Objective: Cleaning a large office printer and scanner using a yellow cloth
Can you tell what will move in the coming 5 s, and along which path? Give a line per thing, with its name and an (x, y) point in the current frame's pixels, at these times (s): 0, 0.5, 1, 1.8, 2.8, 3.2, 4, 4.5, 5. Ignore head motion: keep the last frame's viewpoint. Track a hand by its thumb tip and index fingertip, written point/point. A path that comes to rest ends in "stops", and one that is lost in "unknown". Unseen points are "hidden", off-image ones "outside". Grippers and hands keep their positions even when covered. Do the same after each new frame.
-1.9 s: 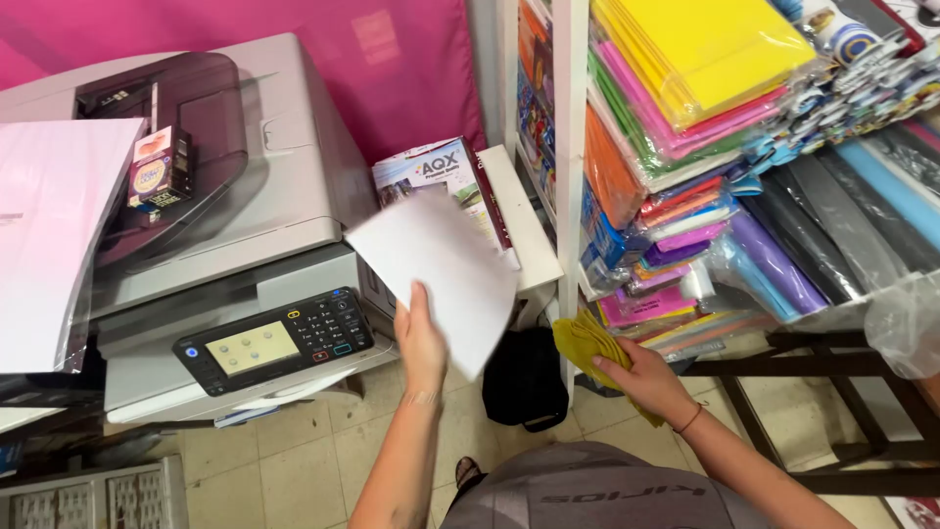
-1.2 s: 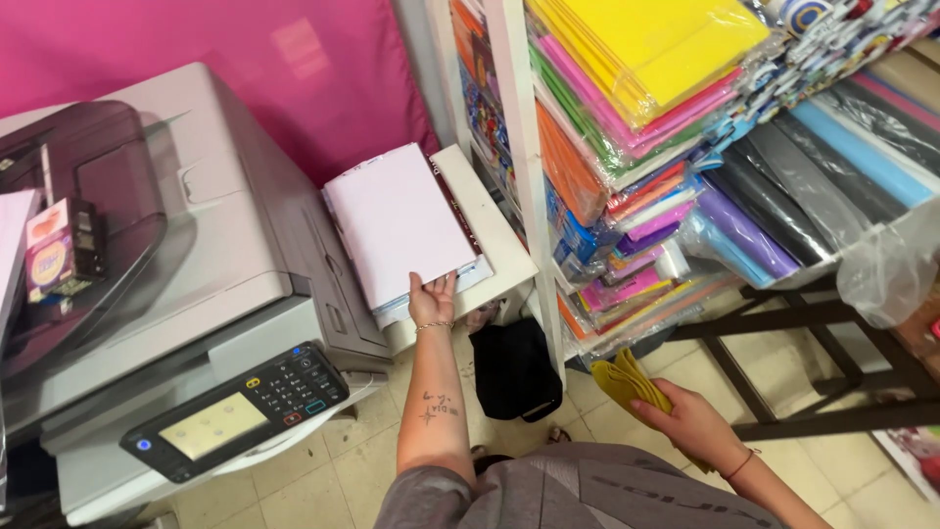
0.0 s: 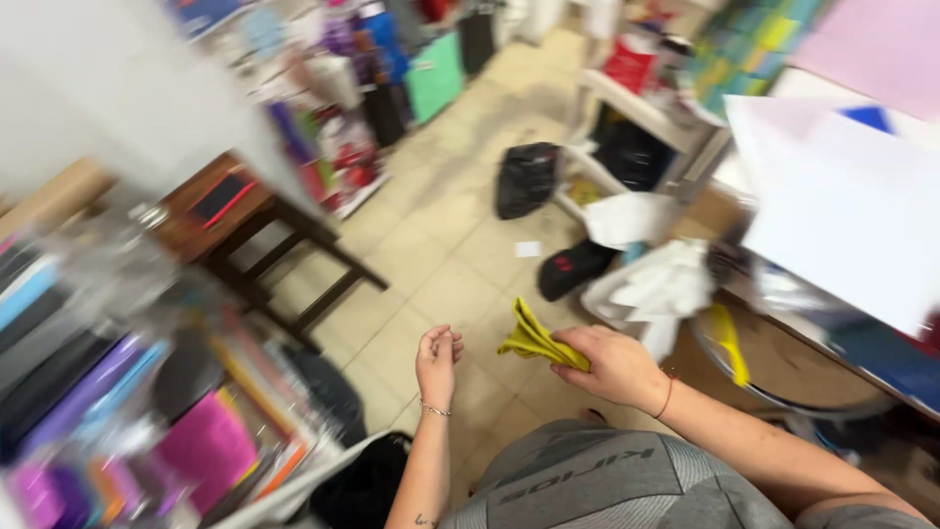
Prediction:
yellow cloth: (540, 339) (836, 254) outside (420, 370) (214, 411) (157, 518) outside outside outside
colourful A4 photo paper pack: (852, 228) (914, 180) outside (371, 315) outside outside outside outside outside
left hand: (449, 334)/(449, 328) (741, 240)/(718, 255) (892, 258)/(899, 219) (411, 389)/(423, 384) outside outside outside outside unknown
right hand: (559, 373)/(555, 339) (828, 299)/(855, 263) outside (455, 417)/(431, 387) (231, 437)/(215, 437) outside outside outside outside

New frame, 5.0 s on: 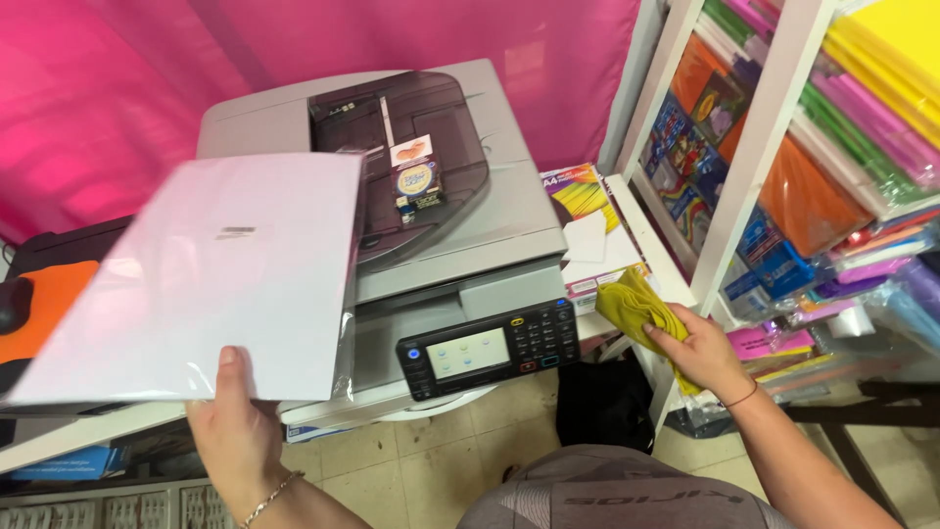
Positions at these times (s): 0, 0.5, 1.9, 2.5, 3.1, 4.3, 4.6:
yellow cloth: (640, 312) (745, 287) (748, 215) (765, 335) (736, 355) outside outside
wrapped white paper pack with barcode: (213, 272) (450, 177) (625, 245) (576, 234) (591, 229) stops
left hand: (231, 351)/(253, 406) (481, 377)/(475, 350) (615, 296)/(623, 292) (586, 286)/(586, 292) (652, 341)/(656, 339) outside outside
right hand: (648, 329)/(648, 311) (796, 255)/(740, 252) (726, 236)/(747, 211) (769, 362)/(774, 335) (745, 372)/(742, 345) outside outside

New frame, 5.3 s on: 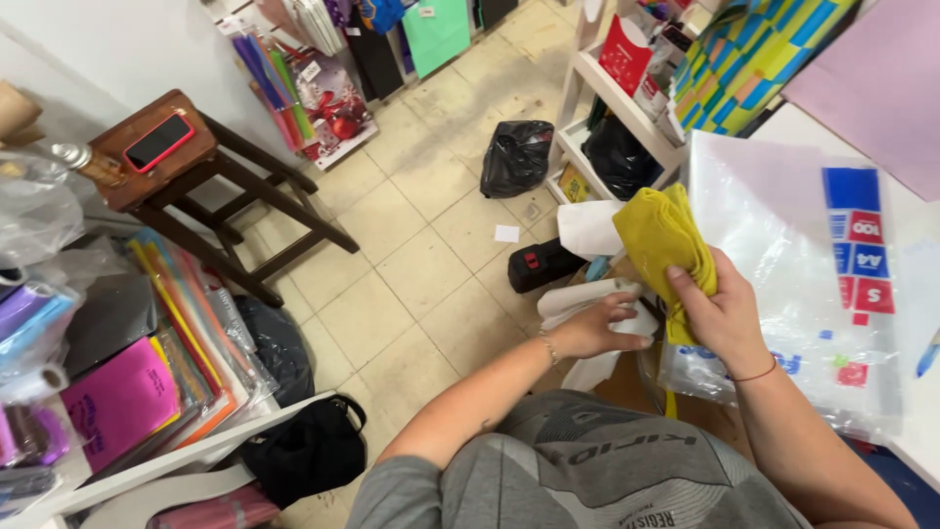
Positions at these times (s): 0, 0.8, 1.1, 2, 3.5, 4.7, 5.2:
yellow cloth: (665, 247) (736, 267) (754, 265) (681, 227) hidden outside outside
Luma Folios sheet protector pack: (801, 294) (738, 297) (734, 293) (640, 278) (230, 458) outside outside
left hand: (648, 348)/(633, 298) (687, 301)/(683, 298) (688, 309)/(687, 319) (594, 313)/(595, 284) outside outside outside
right hand: (672, 269)/(681, 247) (769, 276)/(769, 247) (783, 285)/(789, 252) (676, 247)/(688, 218) (186, 388)/(221, 407) outside outside

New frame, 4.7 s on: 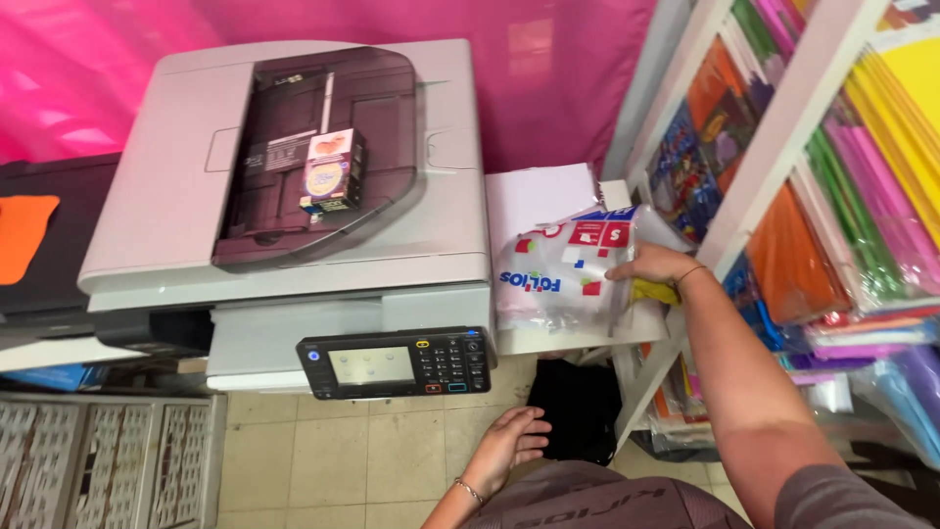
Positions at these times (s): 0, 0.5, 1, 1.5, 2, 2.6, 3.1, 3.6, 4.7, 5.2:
yellow cloth: (651, 289) (661, 251) (640, 272) (640, 424) outside hidden outside hidden outside (708, 485)
Luma Folios sheet protector pack: (566, 267) (558, 215) (555, 241) (554, 231) stops
clear plastic sleeve pack: hidden hidden hidden hidden hidden hidden hidden hidden (638, 400) (737, 365)
left hand: (532, 412)/(541, 412) (541, 416)/(547, 417) (546, 429)/(551, 431) (535, 446)/(541, 450) outside outside outside outside (593, 431)/(609, 400) (681, 377)/(661, 347)
right hand: (607, 276)/(599, 256) (616, 239)/(606, 222) (589, 254)/(627, 223) (647, 417)/(670, 397) outside unknown

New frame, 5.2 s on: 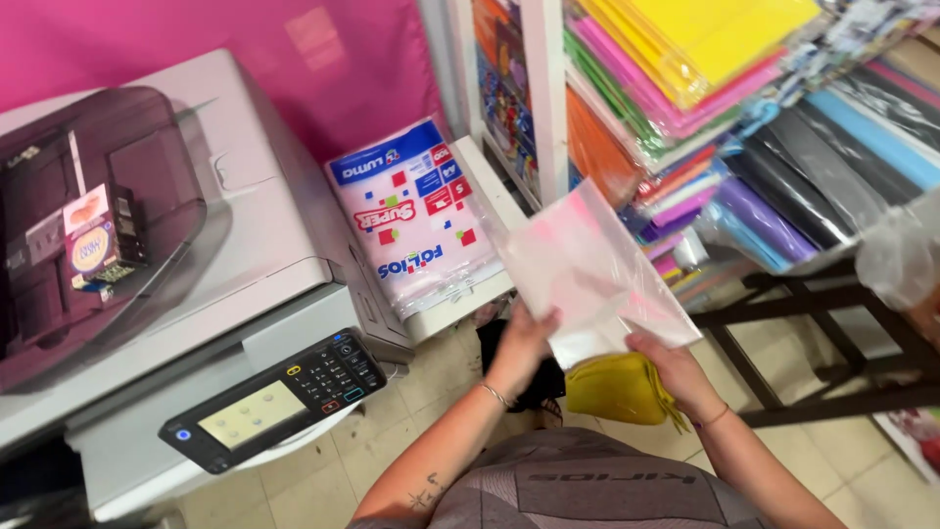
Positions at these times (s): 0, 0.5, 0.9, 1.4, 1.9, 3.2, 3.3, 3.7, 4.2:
yellow cloth: (617, 389) (602, 363) (482, 277) (431, 303) (534, 342) (546, 380) (562, 375) (586, 361) (471, 314)
Luma Folios sheet protector pack: (411, 216) (416, 210) (383, 205) (398, 200) (397, 215) stops
clear plastic sleeve pack: (590, 279) (586, 264) (467, 193) hidden hidden hidden hidden hidden hidden
small dark cigarette box: (100, 235) (100, 235) (100, 235) (100, 235) (100, 235) (410, 305) (481, 281) (422, 241) (388, 271)
left hand: (556, 309)/(537, 289) (449, 253)/(450, 242) (386, 241)/(378, 235) (428, 227)/(428, 215) (489, 297)/(471, 270) (455, 331)/(474, 292) (497, 316)/(521, 272) (467, 265)/(440, 233) (431, 409)/(425, 388)
right hand: (632, 334)/(629, 336) (611, 314)/(613, 324) (492, 234)/(493, 234) (433, 248)/(440, 252) (523, 307)/(529, 301) (544, 352)/(540, 336) (561, 344)/(555, 332) (593, 335)/(582, 327) (484, 321)/(483, 282)

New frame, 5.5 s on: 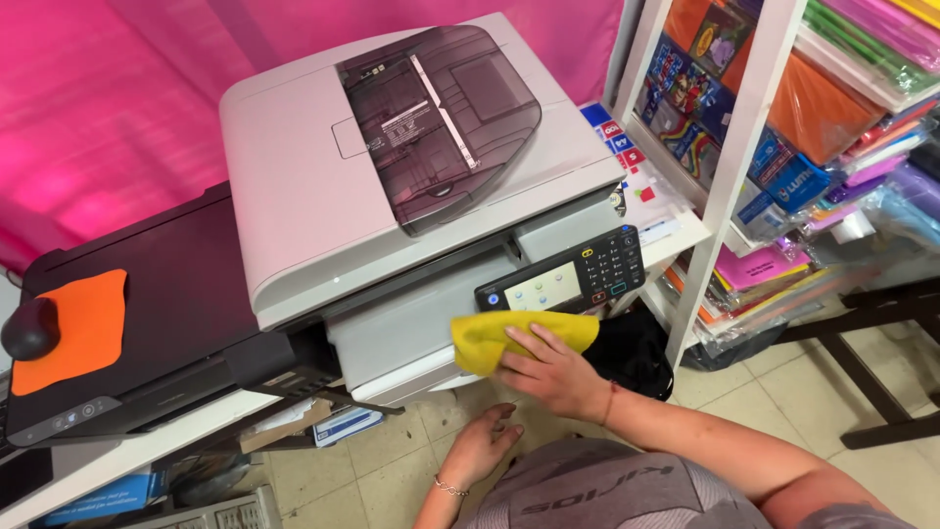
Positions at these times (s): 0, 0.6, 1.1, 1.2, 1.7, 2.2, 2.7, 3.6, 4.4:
yellow cloth: (514, 336) (568, 167) (556, 171) (586, 168) (411, 263) (337, 311) (303, 279) (241, 144) (451, 41)
left hand: (519, 429)/(513, 408) (448, 352)/(451, 334) (253, 321)/(233, 296) (249, 318)/(247, 292) (231, 325)/(258, 305) (205, 341)/(234, 326) (232, 314)/(239, 287) (304, 315)/(257, 274) (277, 316)/(259, 274)
right hand: (528, 376)/(496, 374) (595, 206)/(568, 190) (580, 219)/(556, 192) (607, 219)/(583, 183) (390, 292)/(386, 287) (406, 351)/(342, 329) (369, 317)/(313, 284) (238, 185)/(225, 166) (433, 41)/(431, 22)

